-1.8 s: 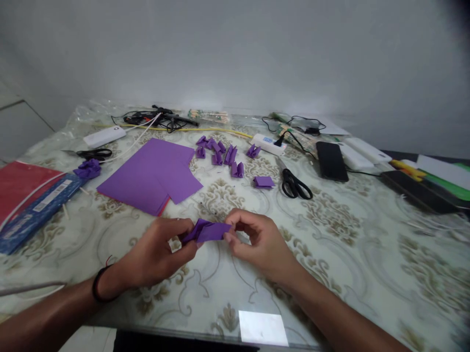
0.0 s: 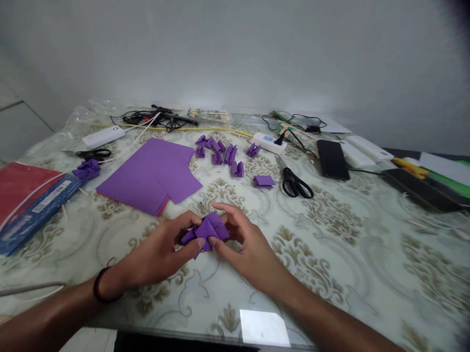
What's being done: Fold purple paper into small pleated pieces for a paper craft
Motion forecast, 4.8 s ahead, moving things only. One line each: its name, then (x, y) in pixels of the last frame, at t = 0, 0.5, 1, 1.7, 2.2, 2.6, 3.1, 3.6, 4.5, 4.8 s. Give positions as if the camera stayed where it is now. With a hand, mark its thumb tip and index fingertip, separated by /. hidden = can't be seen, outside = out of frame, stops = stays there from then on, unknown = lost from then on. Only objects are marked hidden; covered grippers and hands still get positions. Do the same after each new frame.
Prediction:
folded purple paper piece: (208, 232) (211, 233) (214, 242) (212, 245) (209, 238) (209, 238) (207, 238) (208, 235) stops
left hand: (203, 240)/(203, 238) (200, 237)/(212, 234) (205, 239)/(208, 236) (202, 243)/(200, 242) (200, 236)/(196, 234) (202, 244)/(207, 233) (200, 239)/(193, 238) (199, 235)/(188, 238) (197, 231)/(192, 231) (197, 230)/(185, 233)
right hand: (211, 238)/(208, 207) (218, 233)/(213, 232) (215, 232)/(213, 237) (222, 258)/(216, 244) (221, 243)/(211, 232) (218, 242)/(211, 236) (216, 236)/(213, 236) (220, 233)/(220, 239) (222, 231)/(230, 227) (222, 230)/(236, 218)

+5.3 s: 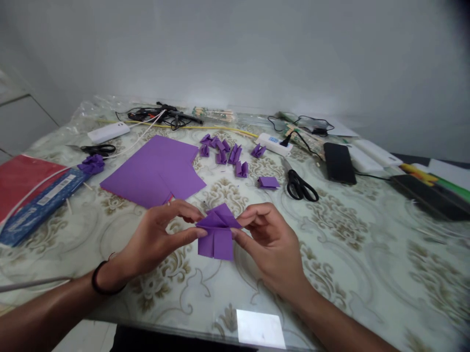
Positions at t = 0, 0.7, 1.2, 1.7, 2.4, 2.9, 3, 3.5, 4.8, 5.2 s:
folded purple paper piece: (217, 232) (215, 235) (212, 236) (215, 236) (217, 237) (210, 236) (208, 231) (210, 236) (210, 230) (204, 234)
left hand: (206, 232)/(201, 223) (204, 231)/(206, 236) (209, 234)/(203, 240) (211, 238)/(206, 244) (211, 236)/(207, 251) (207, 228)/(203, 236) (204, 223)/(200, 231) (207, 227)/(199, 248) (210, 238)/(203, 248) (208, 236)/(206, 246)
right hand: (228, 227)/(241, 218) (227, 231)/(241, 223) (224, 235)/(225, 222) (214, 238)/(216, 246) (218, 237)/(221, 246) (216, 251)/(211, 222) (219, 253)/(211, 217) (212, 243)/(212, 245) (219, 233)/(226, 242) (218, 235)/(216, 242)

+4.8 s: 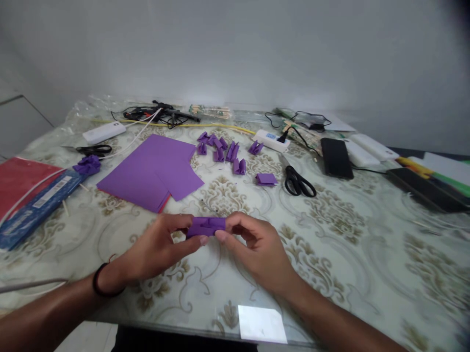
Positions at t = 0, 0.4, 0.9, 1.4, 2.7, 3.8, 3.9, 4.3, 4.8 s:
folded purple paper piece: (207, 228) (201, 232) (198, 236) (200, 237) (211, 233) (212, 232) (212, 237) (213, 241) (215, 226)
left hand: (207, 236)/(201, 246) (205, 234)/(204, 244) (206, 235)/(202, 243) (205, 238)/(199, 248) (210, 236)/(203, 250) (203, 232)/(201, 230) (202, 236)/(204, 232) (201, 237)/(203, 233) (201, 230)/(198, 230)
right hand: (216, 231)/(224, 240) (215, 233)/(213, 240) (216, 235)/(218, 244) (212, 238)/(219, 247) (225, 225)/(230, 240) (217, 232)/(217, 239) (220, 232)/(217, 237) (224, 229)/(217, 236) (220, 234)/(220, 239)

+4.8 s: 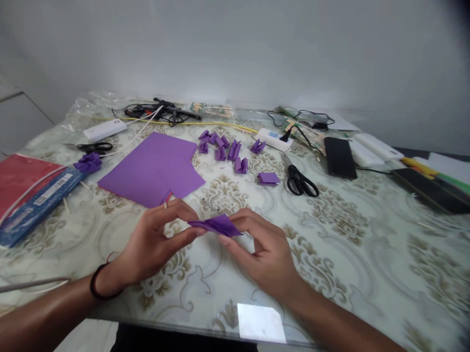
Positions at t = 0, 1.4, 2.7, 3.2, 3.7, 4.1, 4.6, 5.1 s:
folded purple paper piece: (217, 226) (219, 227) (207, 223) (208, 215) (205, 212) (217, 235) (209, 225) (217, 230)
left hand: (202, 229)/(200, 229) (210, 248)/(214, 222) (198, 237)/(198, 241) (201, 229)/(200, 233) (198, 228)/(202, 227) (198, 248)/(201, 249) (196, 242)/(201, 241) (200, 247)/(213, 241)
right hand: (222, 233)/(222, 238) (218, 238)/(220, 236) (225, 242)/(237, 244) (216, 240)/(222, 237) (212, 234)/(223, 239) (217, 250)/(224, 249) (223, 248)/(227, 245) (215, 249)/(221, 246)

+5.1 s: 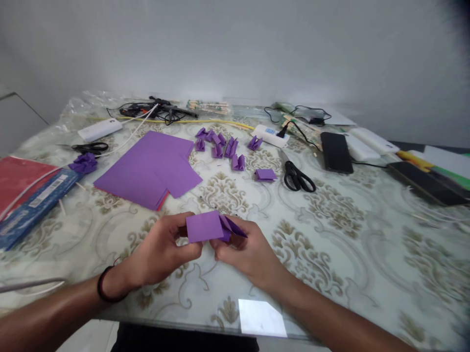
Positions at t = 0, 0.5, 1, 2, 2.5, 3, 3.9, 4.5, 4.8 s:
folded purple paper piece: (214, 228) (204, 221) (208, 227) (224, 209) (211, 213) (205, 222) (205, 231) stops
left hand: (197, 245)/(209, 239) (193, 239)/(195, 237) (197, 247)/(203, 245) (188, 216)/(183, 220) (200, 222)/(198, 224) (202, 231)/(202, 214) (207, 238)/(202, 258) (205, 229)/(203, 247) (208, 234)/(208, 249)
right hand: (211, 246)/(217, 243) (217, 243)/(222, 238) (209, 245)/(215, 242) (221, 229)/(226, 227) (216, 225)/(219, 198) (217, 227)/(211, 230) (203, 240)/(214, 251) (210, 233)/(227, 247) (207, 236)/(222, 246)

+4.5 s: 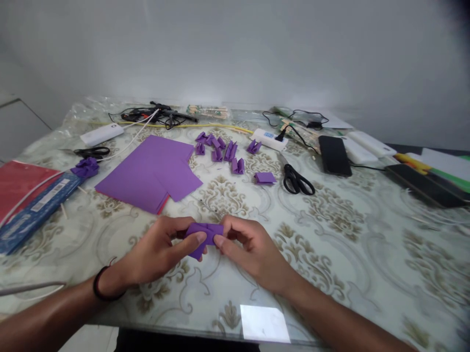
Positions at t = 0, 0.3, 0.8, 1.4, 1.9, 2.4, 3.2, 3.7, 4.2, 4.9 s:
folded purple paper piece: (204, 238) (206, 237) (201, 227) (204, 234) (204, 230) (206, 229) (204, 231) (205, 228) (208, 220) (204, 227)
left hand: (206, 233)/(204, 251) (209, 238)/(209, 252) (205, 231)/(204, 246) (197, 228)/(199, 242) (210, 237)/(210, 222) (202, 235)/(206, 214) (195, 223)/(202, 224) (199, 240)/(210, 229) (200, 229)/(207, 218) (203, 225)/(200, 223)
right hand: (211, 237)/(228, 250) (208, 240)/(222, 250) (222, 226)/(220, 223) (214, 237)/(207, 225) (205, 247)/(203, 225) (216, 231)/(207, 216) (227, 244)/(201, 236) (219, 229)/(213, 231) (213, 226)/(216, 228) (223, 228)/(212, 233)

